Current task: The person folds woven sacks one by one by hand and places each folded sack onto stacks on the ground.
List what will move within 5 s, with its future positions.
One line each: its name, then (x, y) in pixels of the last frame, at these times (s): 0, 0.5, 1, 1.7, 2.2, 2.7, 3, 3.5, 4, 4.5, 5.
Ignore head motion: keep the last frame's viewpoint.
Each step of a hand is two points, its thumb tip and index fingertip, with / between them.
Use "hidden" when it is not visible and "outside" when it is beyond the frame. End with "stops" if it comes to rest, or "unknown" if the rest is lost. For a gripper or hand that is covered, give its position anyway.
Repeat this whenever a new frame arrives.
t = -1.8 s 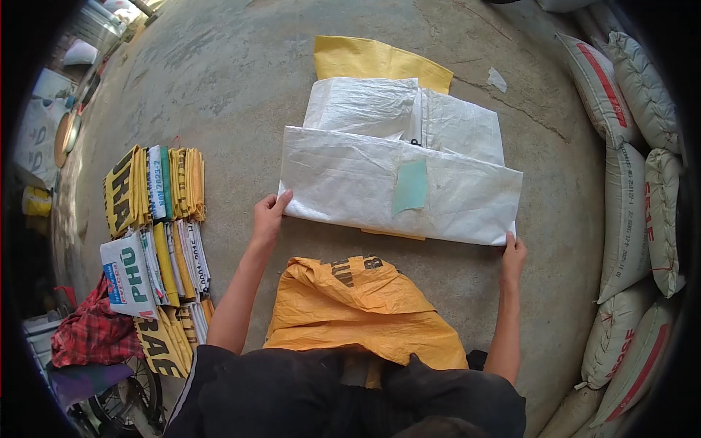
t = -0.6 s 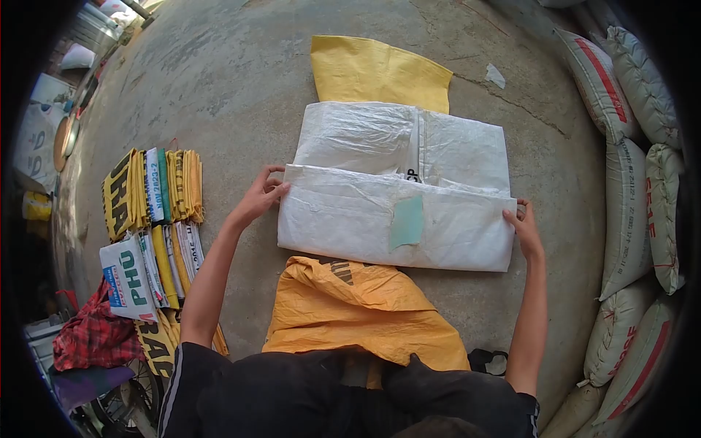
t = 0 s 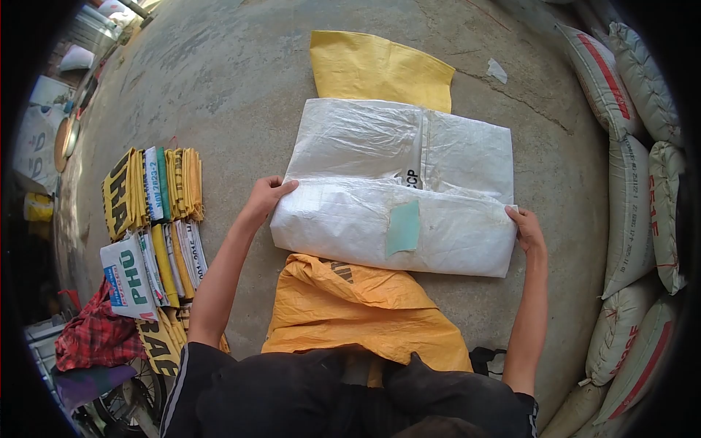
white woven sack with teal patch: (400, 187) (403, 178) (417, 172) (417, 178) (426, 181) (429, 217) (429, 232) (433, 239) (431, 236) (446, 190) (447, 170)
left hand: (296, 186)/(289, 189) (272, 173)/(284, 164) (274, 157)/(276, 151) (302, 172)/(314, 155) (324, 154)/(317, 164) (335, 187)/(326, 197) (335, 192)/(329, 191) (424, 217)/(426, 188) (357, 187)/(334, 170) (326, 162)/(331, 142) (323, 166)/(326, 148)
right hand: (507, 207)/(502, 212) (524, 207)/(522, 190) (521, 202)/(524, 189) (520, 234)/(517, 215) (520, 225)/(525, 232) (442, 181)/(460, 190) (454, 201)/(462, 217) (478, 241)/(497, 228) (519, 271)/(533, 286) (563, 286)/(572, 273) (535, 242)/(541, 237)

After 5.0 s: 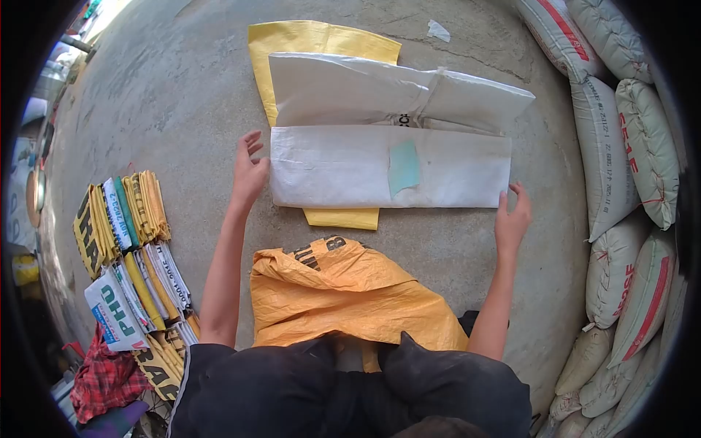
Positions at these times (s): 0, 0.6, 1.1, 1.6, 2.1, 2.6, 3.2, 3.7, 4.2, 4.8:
white woven sack with teal patch: (394, 137) (400, 131) (401, 163) (399, 167) (388, 171) (387, 170) (342, 165) (342, 167) (332, 157) (327, 162)
left hand: (269, 159)/(270, 140) (371, 82)/(360, 45) (359, 189)/(388, 177) (362, 195)/(391, 182) (334, 189)/(310, 158) (423, 169)/(413, 137) (398, 180)/(399, 155) (298, 171)/(287, 163) (273, 158)/(274, 170) (284, 179)/(273, 183)
right hand: (504, 195)/(511, 188) (379, 183)/(408, 153) (383, 192)/(395, 174) (424, 151)/(434, 130) (452, 157)/(480, 144) (480, 170)/(512, 171) (385, 162)/(405, 133) (302, 169)/(303, 158) (350, 171)/(375, 135) (351, 133)/(373, 105)

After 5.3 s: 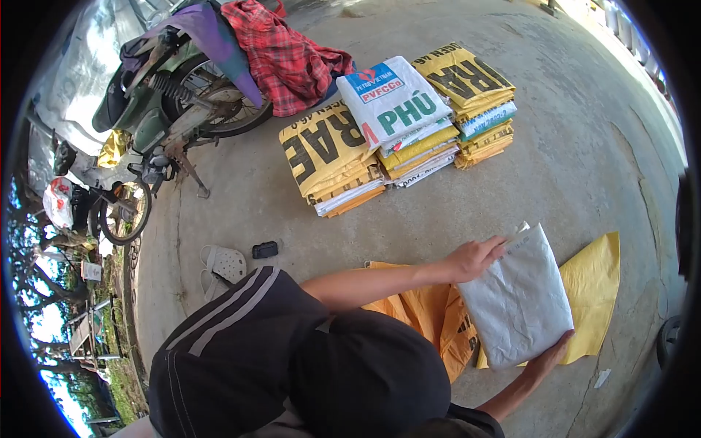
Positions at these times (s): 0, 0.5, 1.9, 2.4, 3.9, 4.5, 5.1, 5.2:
white woven sack with teal patch: (518, 298) (451, 215) (319, 132) (331, 138) (329, 127) stops
yellow woven sack: (588, 298) (588, 298) (588, 298) (555, 311) (553, 302) (542, 259) (552, 266) (585, 281)
left hand: (503, 253)/(504, 242) (388, 151)/(385, 135) (299, 140)/(293, 130) (326, 101)/(290, 79) (526, 237)/(548, 230) (496, 193)/(492, 190) (526, 216)/(525, 219) (589, 213)/(588, 217)
right hand: (571, 330)/(562, 318) (512, 245)/(515, 233) (549, 285)/(543, 270) (571, 355)/(562, 371) (492, 311)/(514, 302) (527, 328)/(549, 315) (566, 330)/(574, 330) (626, 326)/(631, 326)

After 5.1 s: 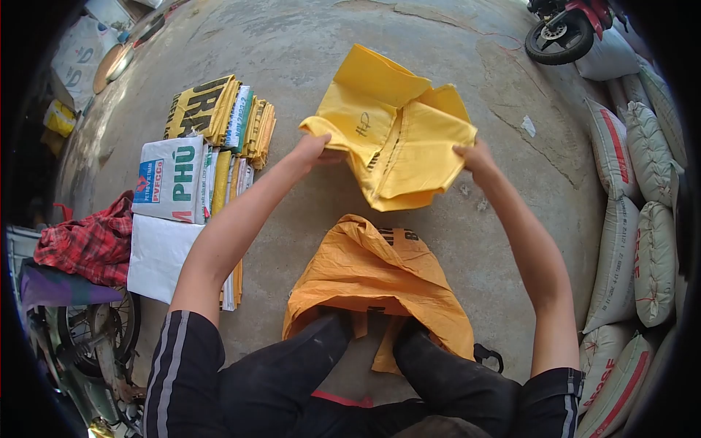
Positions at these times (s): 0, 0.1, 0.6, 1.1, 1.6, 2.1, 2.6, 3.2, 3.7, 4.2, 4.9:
yellow woven sack: (392, 131) (421, 107) (447, 134) (432, 173) (425, 180) (431, 176) (453, 174) (463, 206) (462, 203) stops
left hand: (329, 134)/(333, 136) (357, 76)/(363, 78) (363, 130)/(363, 130) (347, 170)/(342, 170) (344, 192)/(337, 190) (368, 160)/(350, 146) (408, 113)/(382, 97) (389, 206)/(380, 209) (433, 139)/(427, 130) (415, 117)/(406, 112) (384, 196)/(373, 195)
right hand: (453, 146)/(459, 137) (484, 85)/(490, 80) (524, 170)/(533, 166) (471, 237)/(467, 232) (471, 255)/(477, 242) (477, 255)/(478, 254) (507, 239)/(501, 248) (527, 268)/(526, 272) (516, 256)/(531, 264) (516, 251)/(525, 263) (520, 269)/(515, 276)

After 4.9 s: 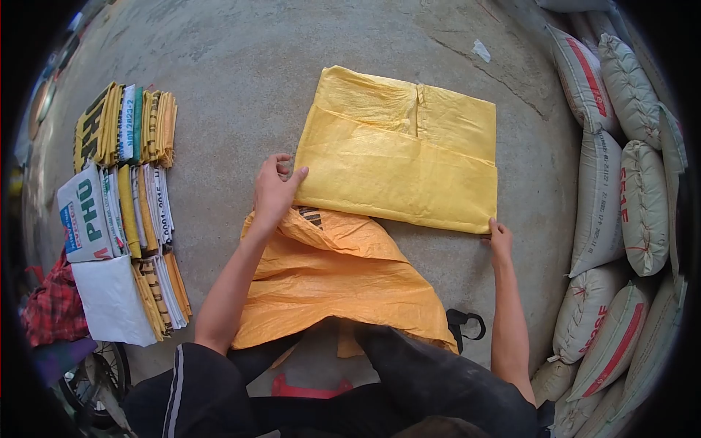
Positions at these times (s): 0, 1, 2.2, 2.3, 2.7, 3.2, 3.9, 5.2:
yellow woven sack: (400, 151) (384, 136) (432, 119) (441, 129) (454, 148) (455, 143) (443, 152) (412, 141)
left hand: (300, 165)/(288, 165) (275, 134)/(270, 142) (385, 171)/(384, 177) (433, 210)/(432, 210) (385, 151)/(369, 139) (384, 160)/(366, 153) (362, 183)/(354, 173) (324, 139)/(302, 133)
right hand: (491, 218)/(486, 226) (463, 221)/(455, 227) (506, 174)/(504, 185) (482, 181)/(480, 193) (484, 216)/(482, 221) (435, 217)/(464, 186) (443, 236)/(443, 228) (397, 210)/(401, 185)

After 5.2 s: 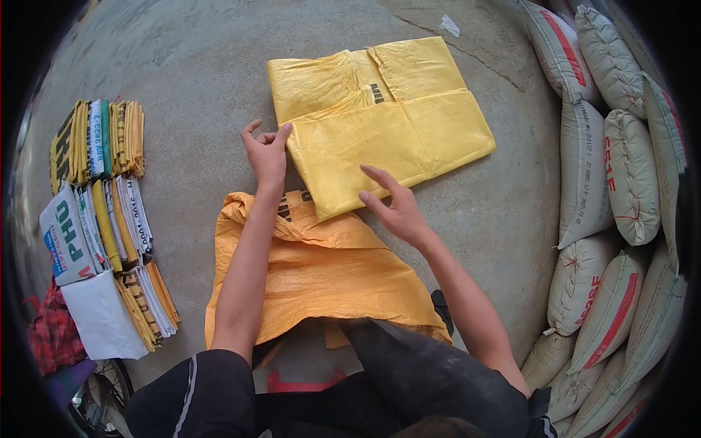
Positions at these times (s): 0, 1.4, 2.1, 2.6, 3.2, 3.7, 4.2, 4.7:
yellow woven sack: (378, 120) (348, 127) (351, 102) (346, 118) (349, 137) (345, 138) (350, 139) (345, 115)
left hand: (287, 128)/(264, 124) (242, 152)/(249, 135) (234, 113)/(235, 113) (237, 133)/(234, 145) (252, 152)/(244, 165) (330, 138)/(318, 102) unknown
right hand: (365, 194)/(368, 167) (453, 144)/(456, 145) (479, 133)/(469, 131) (449, 131)/(454, 137) (384, 142)/(397, 112) (419, 136)/(437, 119) (424, 151)/(445, 130) (408, 110)/(412, 105)

